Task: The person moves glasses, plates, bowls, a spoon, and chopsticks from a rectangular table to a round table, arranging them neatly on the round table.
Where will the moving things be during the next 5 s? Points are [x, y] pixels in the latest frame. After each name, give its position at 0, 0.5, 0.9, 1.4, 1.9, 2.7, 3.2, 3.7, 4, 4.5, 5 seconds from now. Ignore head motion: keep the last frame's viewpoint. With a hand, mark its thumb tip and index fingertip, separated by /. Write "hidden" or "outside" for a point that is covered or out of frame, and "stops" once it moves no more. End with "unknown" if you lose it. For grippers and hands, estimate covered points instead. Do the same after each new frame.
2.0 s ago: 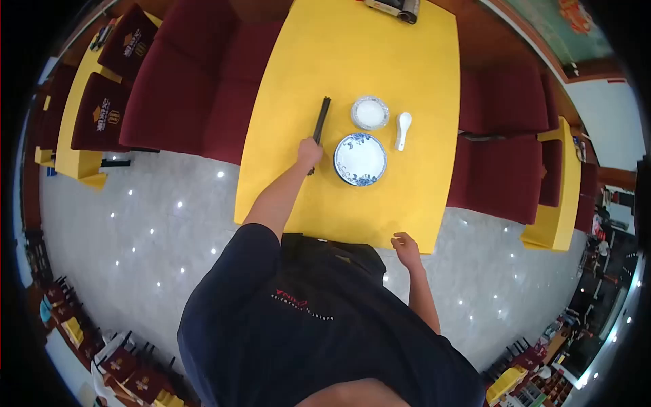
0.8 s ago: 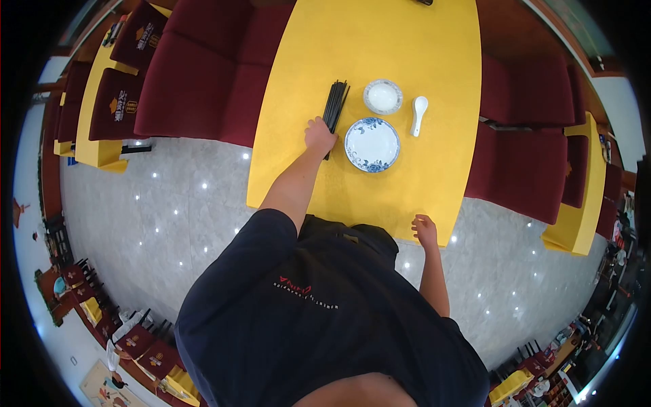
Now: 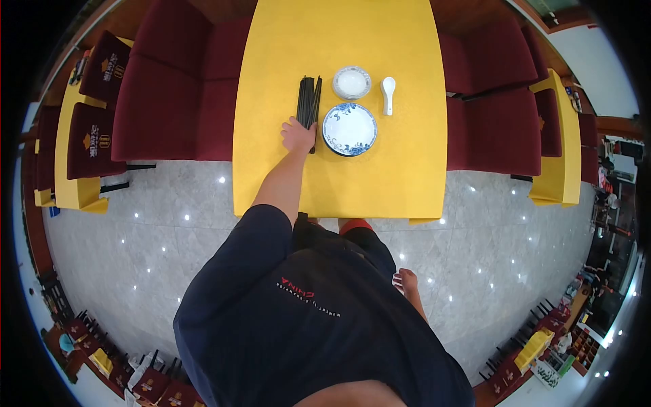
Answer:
bundle of black chopsticks: [306, 110] [312, 110] [315, 113] [313, 112] [298, 130] stops
left hand: [316, 125]/[292, 123] [321, 127]/[295, 123] [321, 125]/[296, 124] [323, 124]/[296, 123] [317, 189]/[289, 183] [367, 352]/[370, 350] [396, 345]/[400, 340] [383, 308]/[383, 304] [408, 343]/[407, 341] [435, 374]/[436, 370] [453, 366]/[453, 362]
right hand: [401, 270]/[399, 269] [432, 242]/[430, 241] [441, 231]/[439, 230] [447, 236]/[445, 236] [435, 231]/[433, 229] [319, 295]/[319, 292] [282, 346]/[283, 343] [352, 396]/[351, 393] [349, 389]/[347, 386] outside outside

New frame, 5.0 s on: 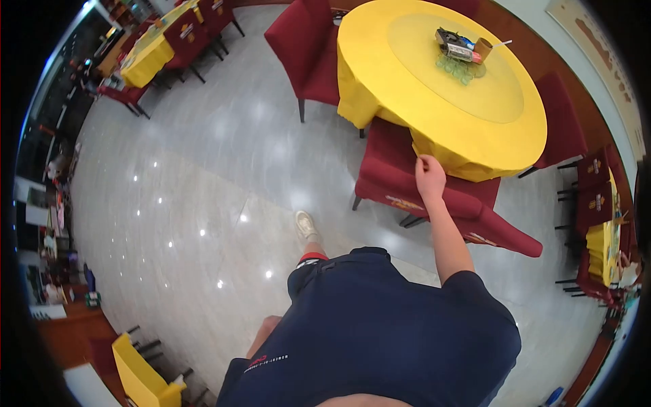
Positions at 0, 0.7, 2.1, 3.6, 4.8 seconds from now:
green drinking glass: hidden [439, 43] [447, 46] [319, 169] [338, 394]
green drinking glass: hidden [435, 48] [442, 51] [314, 157] [337, 384]
green drinking glass: hidden [463, 55] [469, 61] [274, 188] [292, 391]
green drinking glass: hidden [460, 60] [467, 67] [277, 175] [294, 380]
left hand: [275, 314]/[274, 314] [283, 119]/[281, 119] [434, 70]/[437, 71] [321, 175]/[326, 178] [337, 356]/[341, 357]
right hand: [421, 162]/[422, 160] [430, 172]/[431, 172] [466, 91]/[468, 89] [282, 196]/[282, 201] [291, 354]/[291, 355]

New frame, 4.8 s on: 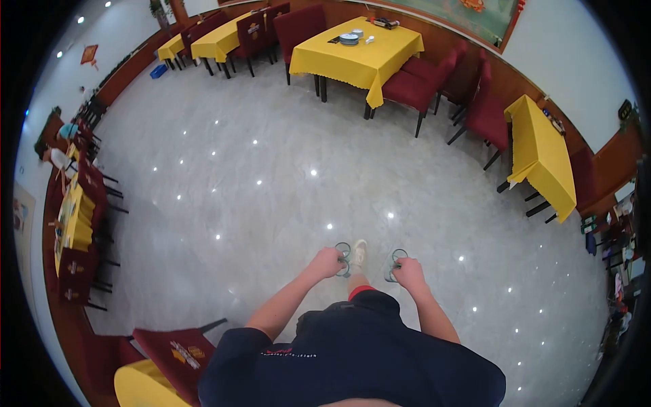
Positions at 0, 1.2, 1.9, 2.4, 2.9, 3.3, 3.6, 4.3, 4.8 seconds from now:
green drinking glass: [343, 250] [335, 58] [363, 39] [371, 39] [371, 38] [371, 21] [371, 21] hidden hidden
green drinking glass: [342, 268] [334, 60] [361, 39] [368, 38] [368, 37] [369, 21] [369, 21] hidden hidden
green drinking glass: [399, 257] [367, 58] [373, 37] [376, 34] [375, 34] [375, 23] [375, 23] hidden hidden
green drinking glass: [394, 274] [363, 62] [371, 40] [373, 35] [373, 35] [373, 23] [373, 23] hidden hidden
left hand: [343, 266]/[340, 262] [334, 94]/[332, 94] [360, 65]/[358, 65] [369, 64]/[369, 65] [369, 63]/[370, 63] [363, 49]/[365, 48] [342, 64]/[344, 66] [379, 115]/[380, 120] [396, 145]/[394, 148]
right hand: [395, 269]/[395, 265] [372, 100]/[373, 102] [375, 67]/[376, 68] [378, 66]/[379, 67] [377, 66]/[378, 67] [383, 58]/[386, 60] [380, 115]/[378, 119] [319, 155]/[319, 160] [285, 181]/[284, 183]

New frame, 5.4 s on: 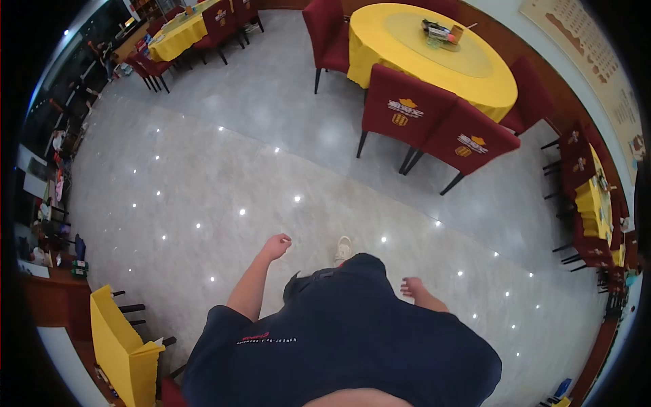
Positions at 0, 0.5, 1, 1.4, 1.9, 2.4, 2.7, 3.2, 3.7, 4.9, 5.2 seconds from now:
green drinking glass: hidden hidden hidden [433, 41] [433, 41] [433, 41] [430, 41] [424, 50] [384, 44] [364, 137] [359, 183]
green drinking glass: hidden hidden hidden [429, 42] [429, 42] [429, 42] [426, 44] [419, 53] [374, 44] [357, 129] [354, 171]
green drinking glass: hidden hidden hidden [438, 42] [438, 42] [438, 42] [436, 45] [432, 55] [377, 55] [317, 145] [302, 181]
green drinking glass: hidden hidden hidden [435, 44] [435, 44] [435, 44] [433, 49] [426, 59] [369, 53] [316, 137] [305, 170]
left hand: [290, 242]/[289, 240] [256, 255]/[257, 256] [278, 88]/[279, 87] [303, 59]/[304, 62] [357, 32]/[359, 35] [409, 31]/[413, 34] [427, 41]/[429, 42] [419, 50]/[418, 50] [377, 42]/[377, 44] [358, 129]/[361, 129] [356, 172]/[360, 176]
right hand: [402, 280]/[403, 281] [359, 144]/[360, 144] [341, 74]/[340, 78] [365, 54]/[366, 56] [391, 48]/[393, 52] [416, 43]/[417, 46] [435, 48]/[437, 48] [428, 58]/[429, 60] [369, 55]/[371, 59] [316, 139]/[316, 146] [304, 172]/[303, 179]

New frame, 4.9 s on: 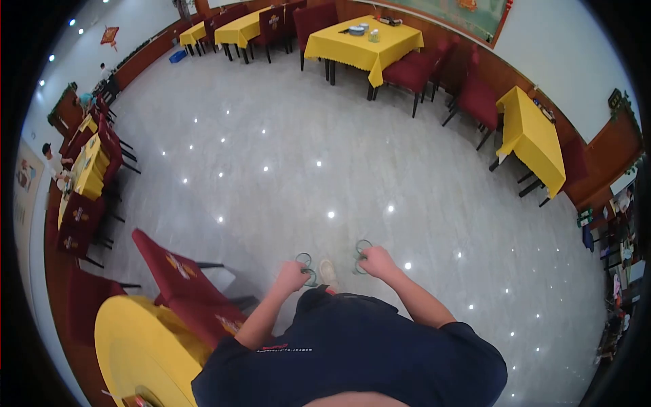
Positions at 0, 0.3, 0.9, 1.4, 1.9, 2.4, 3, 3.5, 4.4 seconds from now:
green drinking glass: [303, 261] [324, 202] [307, 122] [308, 76] [339, 53] [358, 42] [371, 44] [371, 37] [372, 32]
green drinking glass: [308, 277] [326, 219] [309, 133] [312, 83] [338, 58] [356, 45] [368, 46] [369, 39] [369, 33]
green drinking glass: [363, 248] [382, 201] [357, 116] [361, 75] [377, 60] [386, 44] [387, 43] [386, 39] [386, 36]
green drinking glass: [362, 266] [378, 220] [355, 131] [357, 86] [373, 68] [383, 51] [385, 50] stops
left hand: [307, 272]/[303, 274] [324, 214]/[322, 212] [308, 132]/[307, 133] [311, 82]/[308, 85] [337, 57]/[336, 59] [356, 45]/[356, 46] [367, 49]/[368, 50] [368, 43]/[369, 43] [374, 45]/[377, 43]
right hand: [362, 262]/[363, 258] [380, 218]/[381, 216] [357, 132]/[358, 133] [361, 89]/[363, 91] [376, 72]/[378, 74] [386, 55]/[387, 56] [386, 54]/[387, 56] [384, 51]/[387, 52] [381, 50]/[387, 52]

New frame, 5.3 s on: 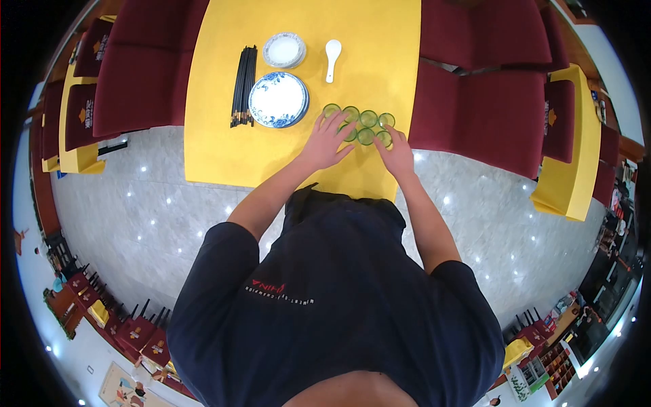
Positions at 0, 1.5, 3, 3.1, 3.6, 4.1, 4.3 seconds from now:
green drinking glass: [332, 112] [332, 112] [326, 95] [321, 105] [334, 208] [366, 322] [367, 342]
green drinking glass: [329, 130] [329, 130] [326, 113] [321, 123] [325, 219] [357, 319] [361, 339]
green drinking glass: [387, 121] [387, 121] [384, 102] [387, 115] [378, 253] [340, 335] [339, 350]
green drinking glass: [384, 139] [384, 139] [380, 118] [381, 131] [364, 254] [335, 327] [335, 342]
left hand: [353, 146]/[355, 123] [344, 212]/[342, 205] [321, 108]/[322, 103] [316, 117]/[316, 114] [320, 203]/[323, 200] [357, 306]/[358, 303] [363, 328]/[363, 325]
right hand: [377, 141]/[390, 129] [340, 305]/[339, 303] [382, 110]/[382, 108] [382, 124]/[382, 120] [367, 252]/[369, 249] [334, 326]/[336, 325] [334, 341]/[336, 338]

